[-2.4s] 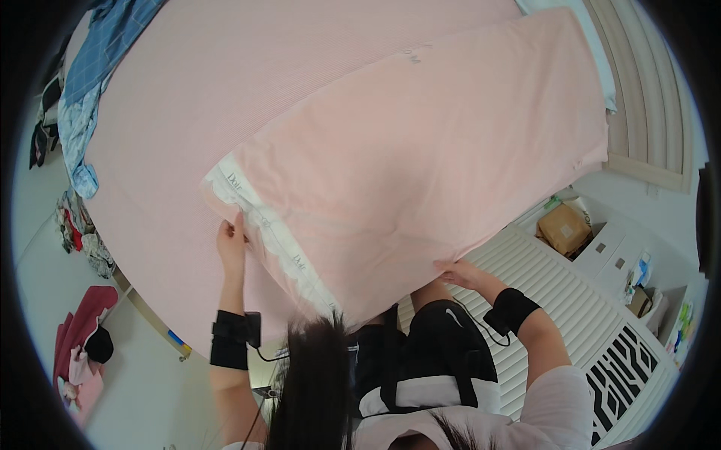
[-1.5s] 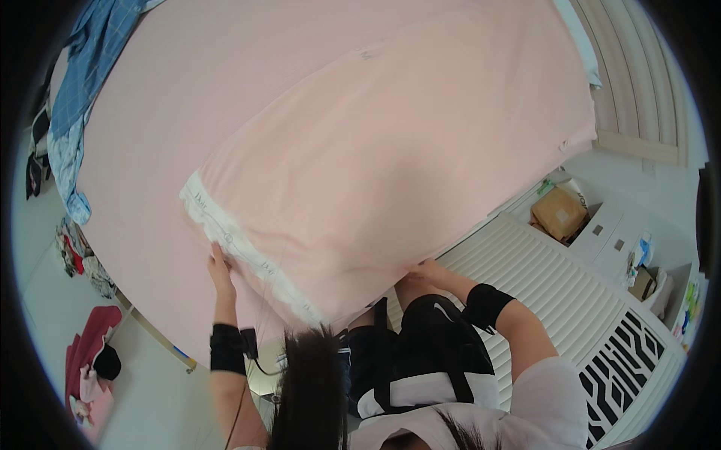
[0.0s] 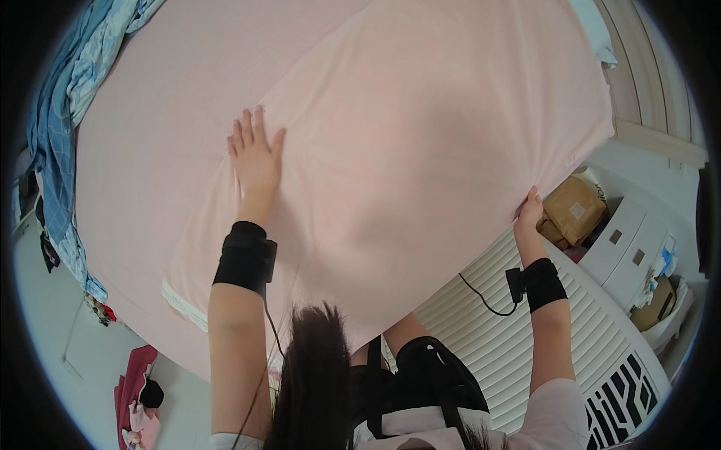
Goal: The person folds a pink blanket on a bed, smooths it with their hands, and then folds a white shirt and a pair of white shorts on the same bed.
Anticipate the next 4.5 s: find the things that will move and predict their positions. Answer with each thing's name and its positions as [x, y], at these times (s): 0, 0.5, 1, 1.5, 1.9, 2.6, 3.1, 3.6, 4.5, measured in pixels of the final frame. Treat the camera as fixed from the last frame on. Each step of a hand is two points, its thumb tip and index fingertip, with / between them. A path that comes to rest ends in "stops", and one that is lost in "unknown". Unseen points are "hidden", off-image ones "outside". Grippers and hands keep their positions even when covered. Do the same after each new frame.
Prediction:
pink blanket with white trim: [400, 169] [388, 173] [375, 195] [375, 195] [341, 225] [321, 232] [330, 223] [346, 212] [382, 135]
left hand: [282, 133]/[260, 110] [252, 133]/[249, 136] [350, 210]/[355, 184] [257, 199]/[246, 172] [199, 241]/[188, 232] [188, 256]/[181, 250] [176, 275]/[174, 273] [173, 266]/[174, 264] [338, 314]/[342, 299]
right hand: [535, 186]/[524, 192] [532, 184]/[522, 189] [457, 193]/[464, 174] [405, 200]/[411, 175] [407, 195]/[418, 174] [397, 202]/[410, 183] [271, 322]/[264, 301] [289, 281]/[283, 268] [419, 263]/[426, 245]

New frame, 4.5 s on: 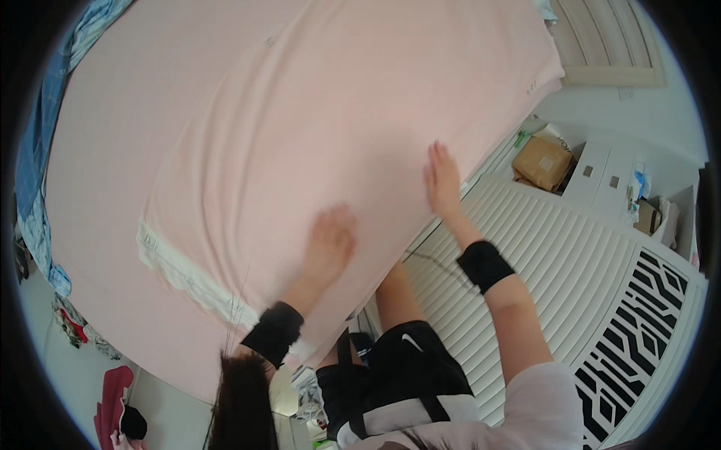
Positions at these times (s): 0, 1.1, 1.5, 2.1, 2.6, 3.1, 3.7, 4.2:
pink blanket with white trim: [349, 157] [349, 157] [349, 157] [423, 50] [358, 80] [337, 125] [331, 137] [297, 180]
left hand: [350, 246]/[354, 221] [434, 193]/[431, 187] [387, 245]/[379, 247] [489, 24]/[477, 21] outside [374, 30]/[363, 29] [308, 124]/[287, 120] [177, 260]/[155, 249]
right hand: [426, 172]/[431, 150] [493, 137]/[494, 134] [512, 84]/[521, 78] [519, 45]/[521, 32] [475, 75]/[474, 65] [478, 126]/[473, 115] [436, 217]/[426, 202] [320, 346]/[303, 323]

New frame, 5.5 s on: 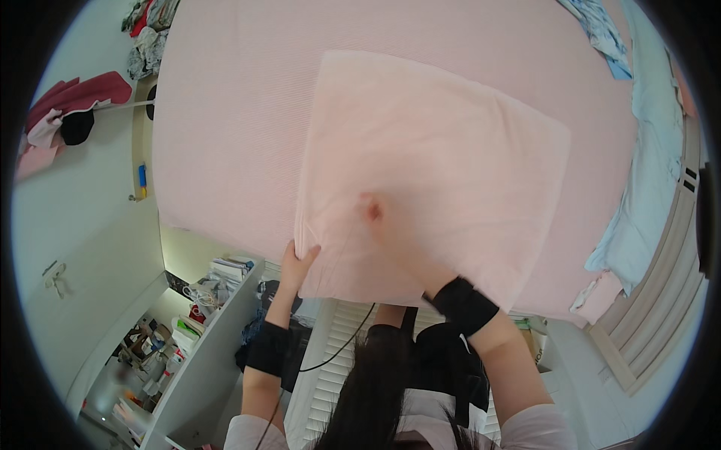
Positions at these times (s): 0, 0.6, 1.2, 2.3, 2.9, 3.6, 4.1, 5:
pink blanket with white trim: [428, 186] [431, 177] [429, 190] [407, 177] [426, 179] [437, 190] [451, 175] [514, 237]
left hand: [314, 246]/[306, 241] [316, 259]/[307, 255] [312, 253]/[307, 250] [296, 205]/[277, 204] [308, 197]/[300, 201] [366, 229]/[341, 220] [414, 247]/[383, 231] [471, 335]/[475, 315]
right hand: [361, 212]/[361, 200] [372, 141]/[373, 139] [421, 176]/[424, 172] [528, 282]/[526, 277] [501, 251]/[508, 234] [484, 219]/[504, 189] [369, 187]/[399, 144] [533, 286]/[529, 272]

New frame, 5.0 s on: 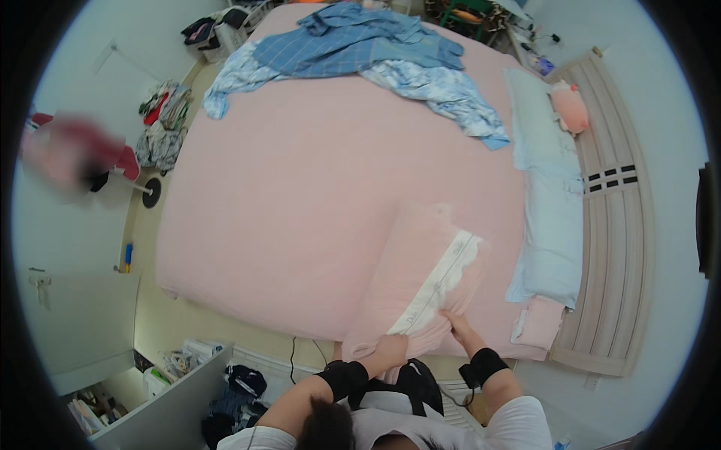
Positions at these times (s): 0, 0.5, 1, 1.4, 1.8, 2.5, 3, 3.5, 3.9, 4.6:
pink blanket with white trim: [415, 281] [405, 274] [465, 207] [521, 132] [438, 219] [434, 225] [434, 227] [419, 268] [429, 260] [506, 164]
left hand: [403, 361]/[401, 343] [377, 349]/[367, 323] [505, 202]/[507, 155] [488, 141]/[503, 123] [390, 269]/[394, 264] [371, 230]/[356, 217] [368, 243]/[355, 252] [338, 300]/[331, 306] [360, 261]/[356, 260] [448, 149]/[439, 158]
right hand: [441, 312]/[440, 307] [405, 286]/[407, 275] [541, 147]/[530, 146] [568, 155]/[560, 152] [429, 293]/[428, 291] [492, 285]/[491, 286] [469, 273]/[471, 274] [454, 333]/[454, 332] [481, 293]/[476, 290] [571, 199]/[567, 195]

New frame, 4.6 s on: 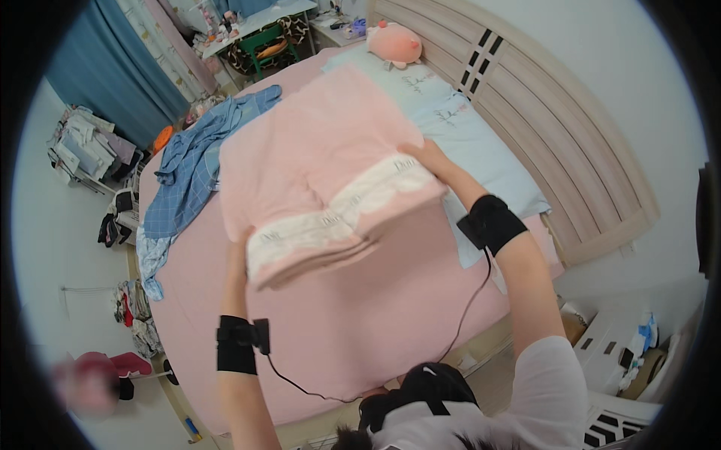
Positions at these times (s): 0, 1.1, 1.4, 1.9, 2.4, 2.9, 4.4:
pink blanket with white trim: [327, 174] [341, 237] [338, 226] stops
left hand: [250, 230]/[260, 235] [295, 301]/[292, 312] [311, 342]/[320, 356] [380, 362]/[376, 363] [424, 287]/[421, 281] [462, 183]/[455, 169] [472, 252]/[468, 239]
right hand: [401, 148]/[402, 142] [428, 240]/[434, 244] [436, 318]/[428, 328] [451, 339]/[450, 341] [473, 254]/[472, 254] [494, 221]/[491, 208] [517, 180]/[519, 184]

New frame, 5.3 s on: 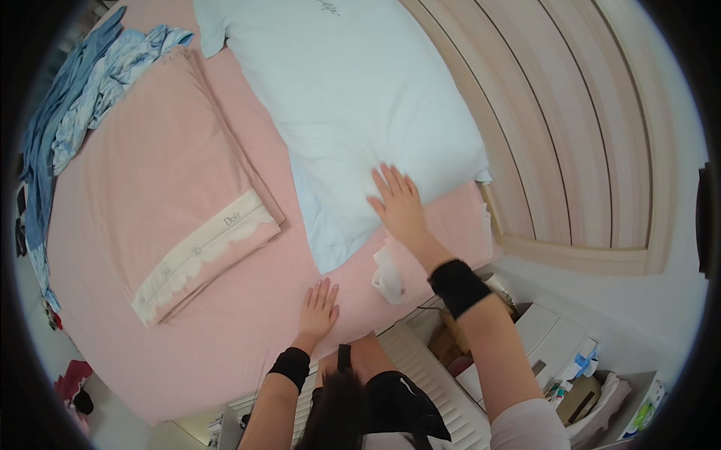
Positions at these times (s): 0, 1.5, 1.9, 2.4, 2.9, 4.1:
white shirt: [606, 405] [606, 405] [557, 421] [586, 407] [579, 395] [593, 325]
left hand: [336, 306]/[334, 285] [537, 360]/[541, 352] [569, 346]/[572, 339] [606, 380]/[592, 377] [600, 399]/[593, 401] [601, 319]/[598, 312]
right hand: [373, 196]/[377, 171] [549, 344]/[549, 340] [594, 404]/[591, 410] [602, 411]/[603, 407] [576, 427]/[577, 422] [615, 406]/[619, 398]

